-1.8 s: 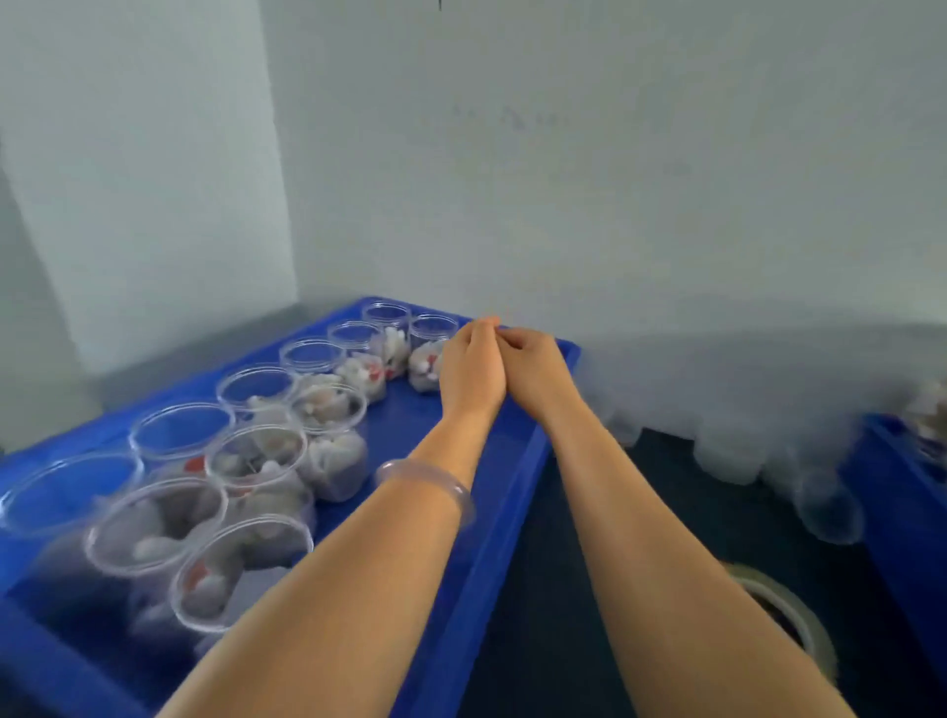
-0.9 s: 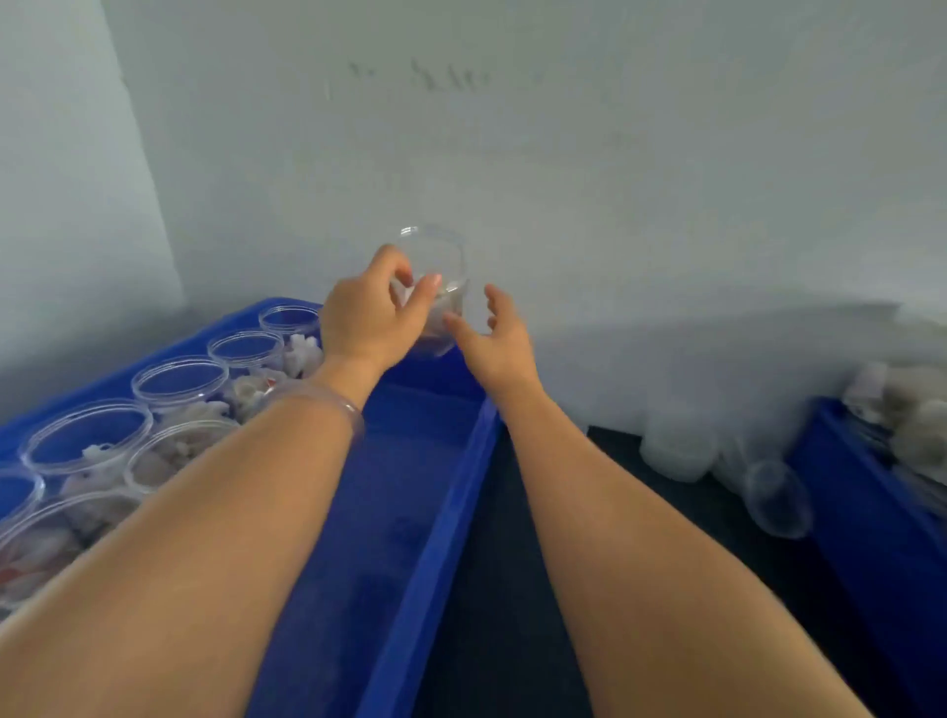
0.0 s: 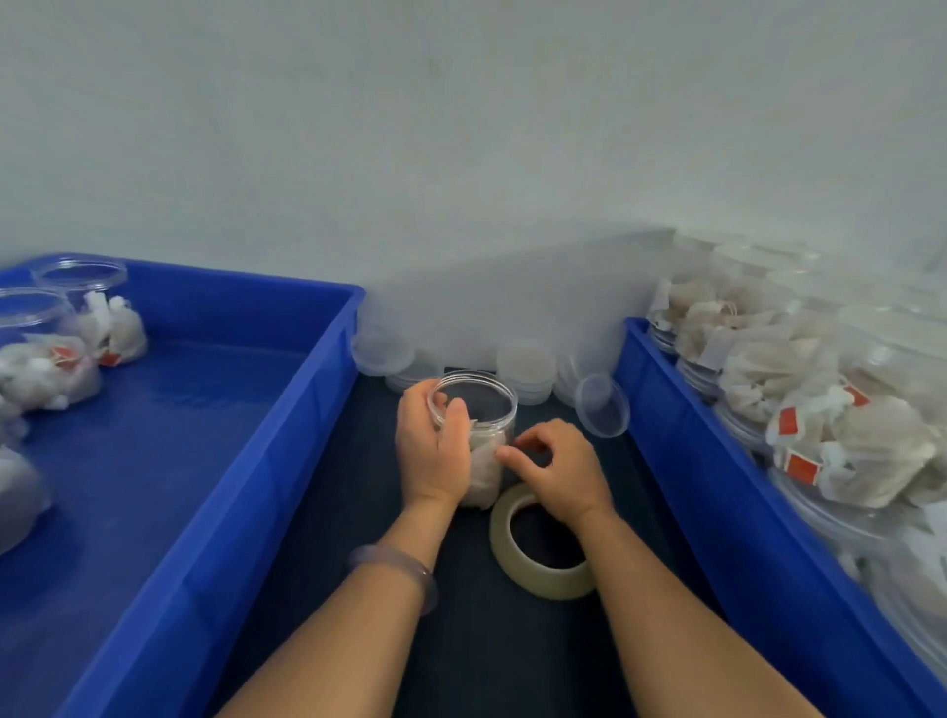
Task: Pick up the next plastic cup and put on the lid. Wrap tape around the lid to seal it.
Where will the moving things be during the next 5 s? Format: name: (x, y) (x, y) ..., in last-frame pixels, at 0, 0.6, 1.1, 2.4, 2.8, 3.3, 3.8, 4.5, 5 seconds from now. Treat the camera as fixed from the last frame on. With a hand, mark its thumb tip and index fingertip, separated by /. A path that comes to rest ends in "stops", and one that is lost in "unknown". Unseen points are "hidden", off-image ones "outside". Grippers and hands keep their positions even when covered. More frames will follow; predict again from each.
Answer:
clear plastic cup of tea bags: (473, 444) (474, 450) (475, 497) (471, 544) (470, 552) (466, 535) (450, 516) stops
translucent round plastic lid: (601, 404) (586, 417) (513, 419) (469, 484) (465, 487) (465, 483) (452, 462) stops
roll of clear yellowish tape: (547, 540) (547, 540) (547, 540) (547, 540) (547, 540) (547, 540) (552, 590) (543, 600) (541, 606)
left hand: (451, 401)/(446, 383) (446, 402)/(453, 386) (444, 430)/(468, 415) (391, 460)/(460, 484) (395, 464)/(449, 508) (392, 466)/(439, 497) (506, 607)/(512, 562) (490, 602)/(495, 583) (495, 611)/(504, 589)
right hand: (498, 440)/(512, 454) (576, 443)/(594, 425) (544, 402)/(522, 410) (438, 534)/(505, 482) (407, 507)/(442, 445) (427, 485)/(465, 407) (513, 629)/(510, 599) (508, 644)/(495, 579) (510, 643)/(495, 583)

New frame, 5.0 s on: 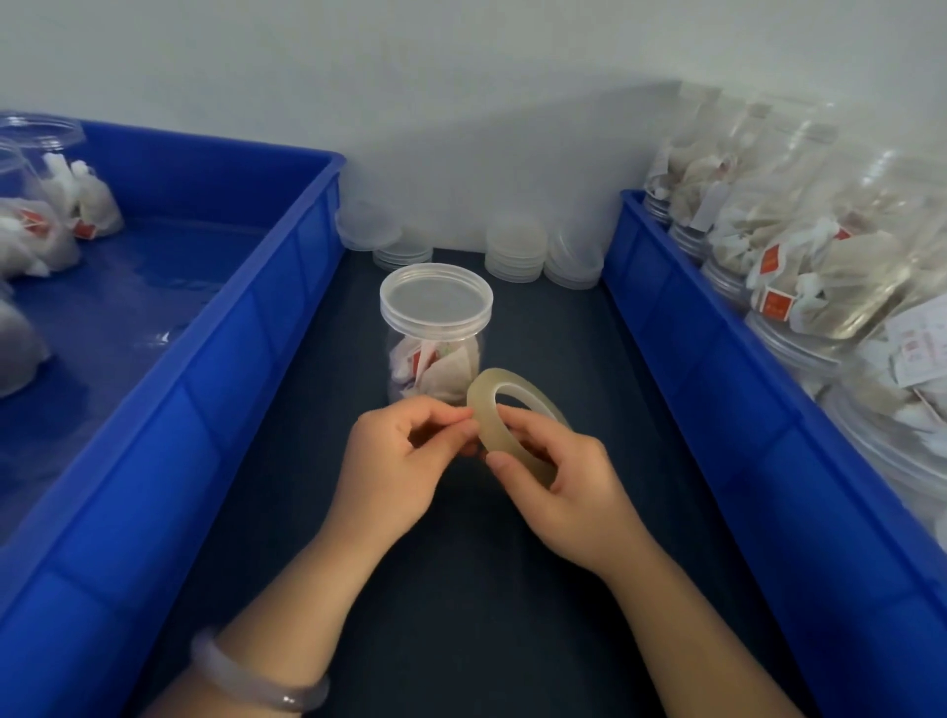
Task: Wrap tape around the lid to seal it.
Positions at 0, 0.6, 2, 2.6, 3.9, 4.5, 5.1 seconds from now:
clear plastic cup of tea bags: (435, 346) (435, 346) (445, 345) (441, 352) (434, 397) (432, 387) (452, 390)
translucent round plastic lid: (436, 298) (436, 298) (443, 294) (442, 298) (455, 308) (447, 307) (468, 297)
roll of clear yellowish tape: (519, 425) (521, 415) (518, 328) (524, 333) (547, 338) (577, 356) (576, 354)
left hand: (477, 428)/(485, 411) (490, 431)/(485, 390) (513, 369)/(432, 253) (481, 336)/(428, 285) (438, 308)/(448, 278) (466, 325)/(427, 254) (456, 312)/(456, 275)
right hand: (490, 455)/(478, 409) (492, 443)/(499, 384) (483, 337)/(490, 350) (481, 328)/(490, 339) (500, 304)/(484, 326) (525, 308)/(499, 311) (520, 305)/(483, 279)

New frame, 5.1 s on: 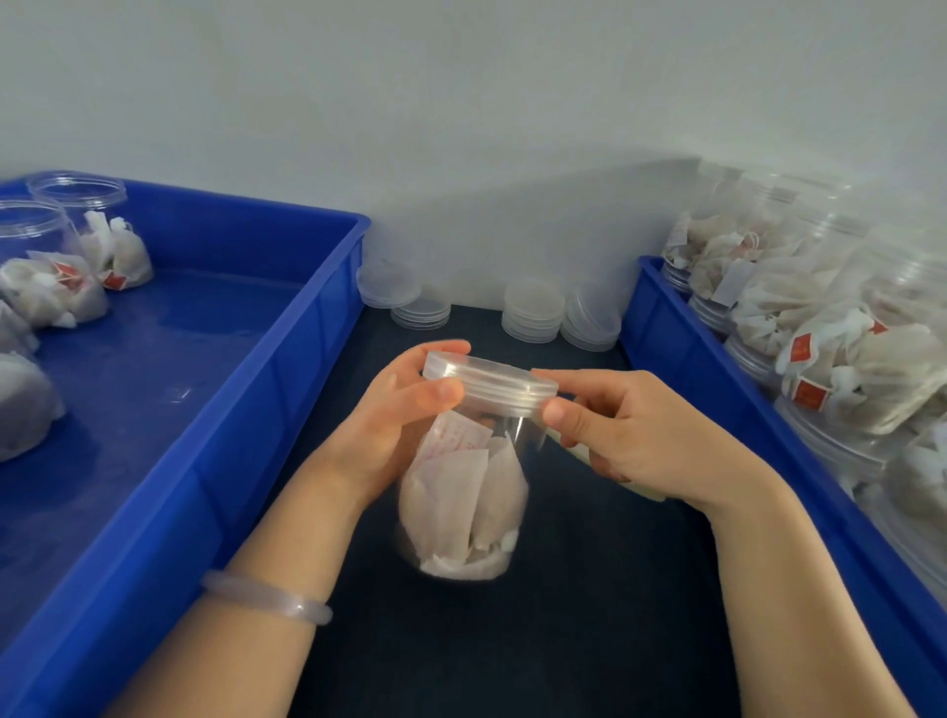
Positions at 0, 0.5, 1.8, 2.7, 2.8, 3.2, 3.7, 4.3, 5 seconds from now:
clear plastic cup of tea bags: (471, 477) (477, 418) (488, 425) (503, 468) (492, 452) (471, 473) (482, 499) (473, 498) (462, 485)
translucent round plastic lid: (490, 379) (485, 344) (497, 339) (516, 362) (511, 359) (488, 382) (484, 390) (487, 396) (465, 414)
roll of clear yellowish tape: (607, 459) (579, 403) (611, 427) (640, 443) (623, 420) (608, 438) (591, 417) (587, 421) (562, 434)
left hand: (480, 408)/(476, 351) (550, 423)/(468, 309) (540, 415)/(480, 300) (536, 396)/(502, 322) (543, 397)/(481, 300) (522, 413)/(467, 309) (500, 411)/(496, 344) (487, 419)/(502, 343) (498, 466)/(484, 335)
right hand: (547, 403)/(506, 364) (498, 412)/(493, 327) (513, 417)/(498, 326) (571, 394)/(529, 349) (548, 403)/(526, 353) (558, 453)/(524, 357) (548, 412)/(522, 350) (550, 439)/(522, 359) (525, 467)/(498, 370)

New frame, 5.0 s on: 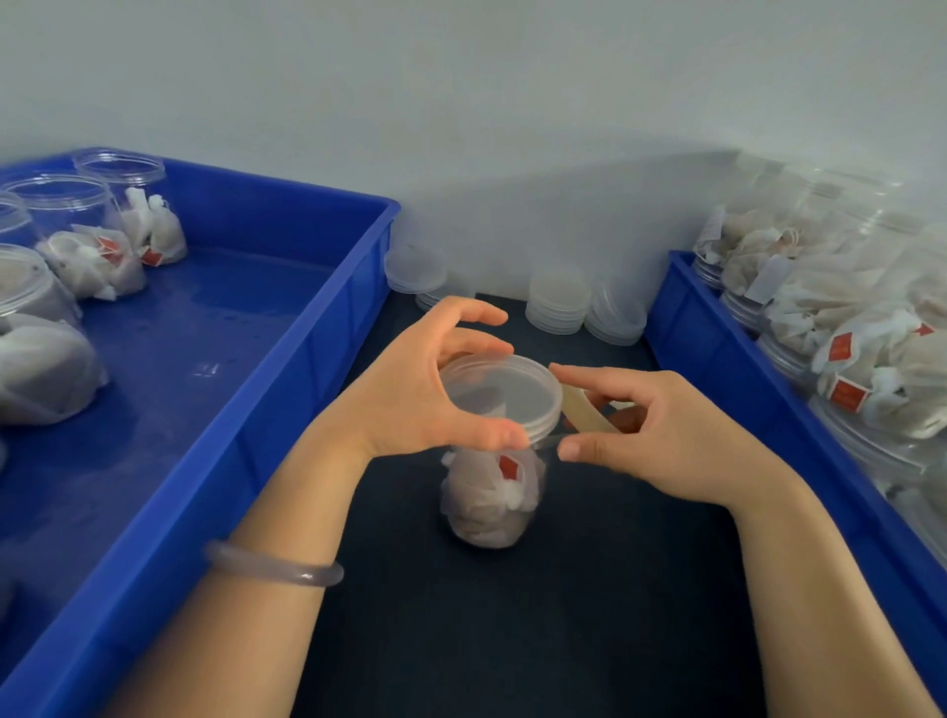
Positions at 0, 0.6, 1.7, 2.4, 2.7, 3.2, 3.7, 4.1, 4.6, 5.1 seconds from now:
clear plastic cup of tea bags: (494, 466) (484, 493) (473, 424) (470, 421) (480, 446) (479, 473) (481, 470) (482, 466) (491, 483) (491, 479)
translucent round plastic lid: (499, 397) (523, 423) (466, 371) (475, 364) (485, 375) (483, 392) (486, 394) (491, 395) (495, 422) (495, 420)
roll of clear yellowish tape: (598, 420) (603, 443) (592, 461) (593, 468) (591, 479) stops
left hand: (532, 449)/(520, 320) (576, 502)/(586, 373) (530, 349)/(519, 318) (477, 371)/(448, 342) (490, 419)/(479, 380) (467, 420)/(483, 393) (477, 434)/(483, 391) (494, 437)/(480, 381) (450, 392)/(494, 387) (463, 394)/(475, 353)
right hand: (559, 450)/(533, 355) (552, 502)/(539, 397) (568, 488)/(576, 369) (490, 492)/(528, 428) (496, 457)/(529, 339) (535, 430)/(526, 359) (517, 450)/(518, 361) (536, 453)/(517, 363) (539, 371)/(497, 373) (547, 391)/(513, 356)

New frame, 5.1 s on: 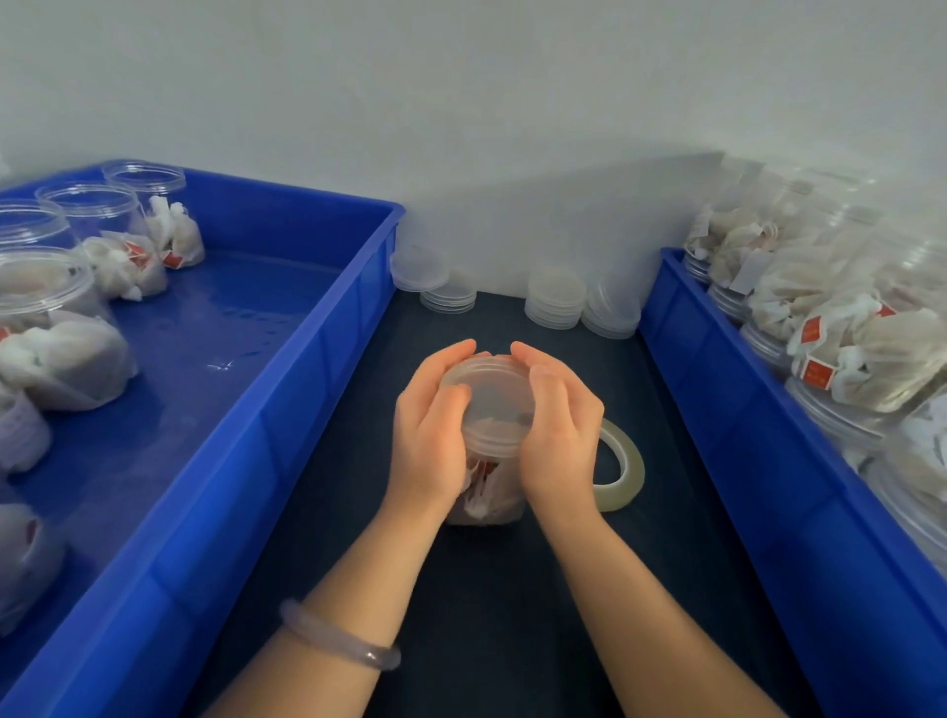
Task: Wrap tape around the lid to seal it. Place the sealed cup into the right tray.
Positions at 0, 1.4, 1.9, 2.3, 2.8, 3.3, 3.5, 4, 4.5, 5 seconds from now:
clear plastic cup of tea bags: (490, 454) (538, 406) hidden hidden outside outside outside outside hidden hidden
translucent round plastic lid: (493, 400) (541, 347) outside hidden outside outside outside hidden hidden hidden
left hand: (463, 376)/(475, 340) (513, 307)/(557, 298) unknown
right hand: (539, 372)/(509, 342) (584, 322)/(567, 282) unknown

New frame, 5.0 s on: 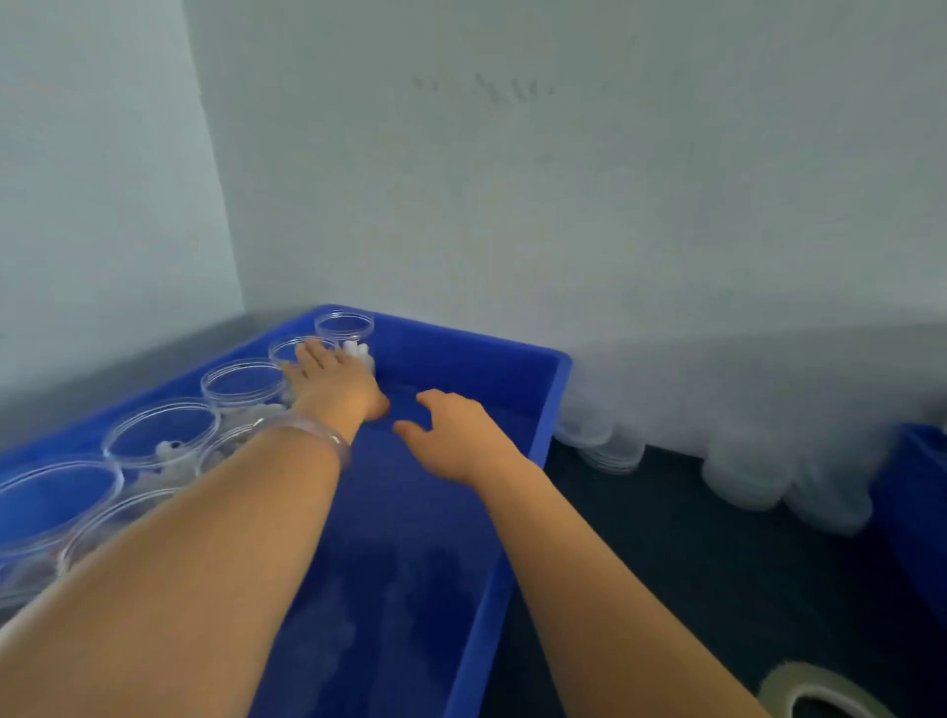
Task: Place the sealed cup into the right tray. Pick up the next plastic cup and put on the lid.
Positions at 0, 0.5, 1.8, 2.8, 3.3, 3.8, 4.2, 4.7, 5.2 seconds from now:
roll of clear yellowish tape: (829, 703) (829, 703) (829, 703) (829, 703) (829, 703) (829, 703) (829, 703) (829, 703) outside
clear plastic cup of tea bags: (300, 367) (389, 381) (729, 621) outside outside outside outside (744, 715) (704, 644)
translucent round plastic lid: hidden hidden (747, 458) (741, 603) (734, 615) (778, 650) (767, 637) (751, 635) (710, 575)
left hand: (372, 400)/(330, 343) (382, 368)/(382, 370) (671, 543)/(687, 509) (679, 582)/(724, 580) (655, 580)/(732, 619) (652, 580)/(735, 617) (657, 577)/(745, 664) (665, 594)/(698, 645) (619, 590)/(613, 609)
right hand: (397, 420)/(420, 401) (404, 418)/(424, 402) (742, 483)/(745, 460) (721, 634)/(698, 559) (688, 670)/(685, 573) outside/(819, 674) outside/(738, 632) (706, 691)/(725, 566) outside

